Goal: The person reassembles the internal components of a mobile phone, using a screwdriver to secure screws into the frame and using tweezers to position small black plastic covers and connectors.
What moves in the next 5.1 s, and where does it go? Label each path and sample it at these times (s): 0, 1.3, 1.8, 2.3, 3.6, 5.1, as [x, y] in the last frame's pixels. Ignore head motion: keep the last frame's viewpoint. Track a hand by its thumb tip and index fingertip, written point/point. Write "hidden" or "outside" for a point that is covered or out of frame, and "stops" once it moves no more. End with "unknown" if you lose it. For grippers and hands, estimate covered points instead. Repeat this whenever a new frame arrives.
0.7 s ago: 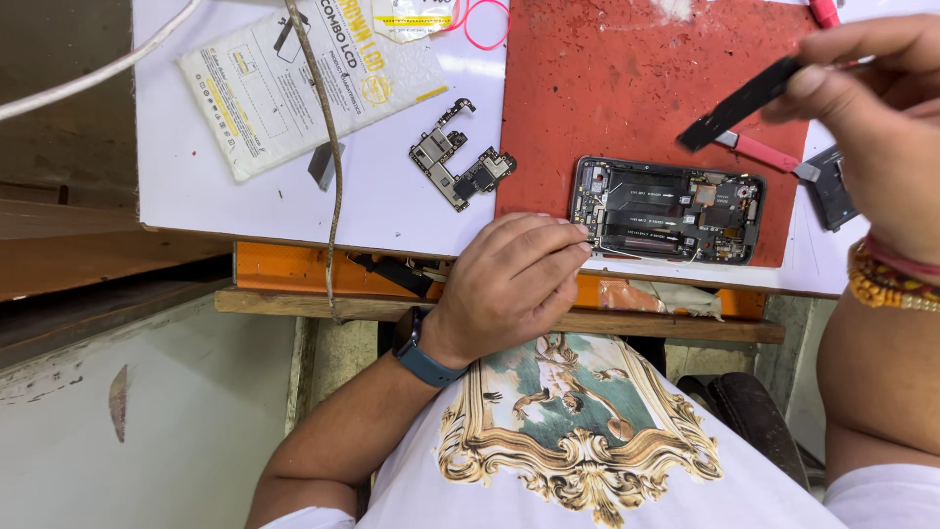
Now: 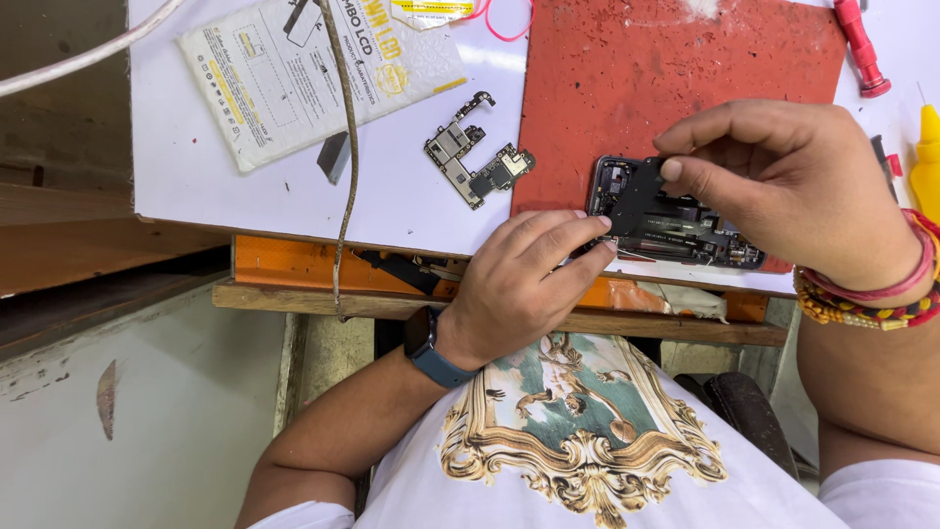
small black plastic cover: [640, 195] [615, 203] stops
right hand: [680, 172]/[670, 150] [629, 262]/[620, 173] [632, 257]/[632, 178] [634, 254]/[628, 179] [630, 254]/[634, 185] [646, 273]/[620, 214]

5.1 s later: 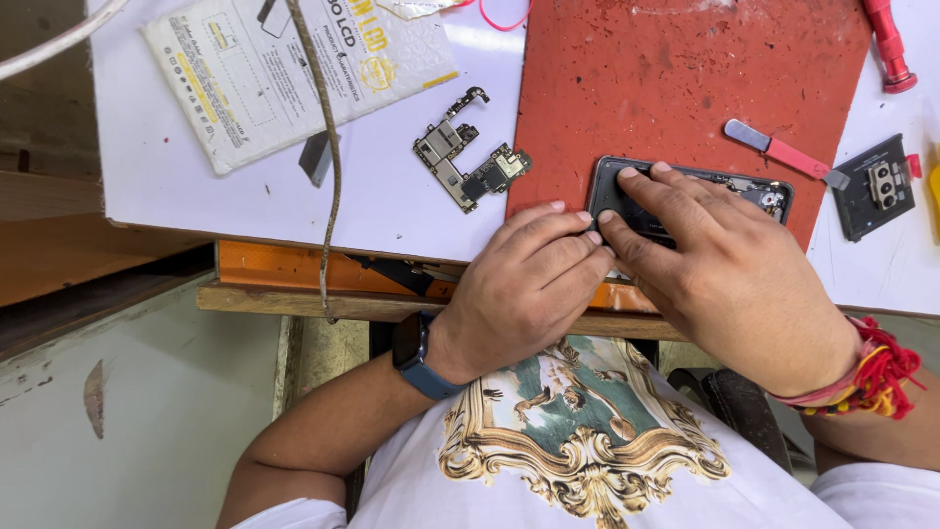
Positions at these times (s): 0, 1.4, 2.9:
left hand: [590, 280]/[607, 251] [588, 270]/[609, 234] [490, 193]/[465, 136]
right hand: [639, 275]/[612, 215] [624, 248]/[621, 220] [615, 250]/[630, 228]

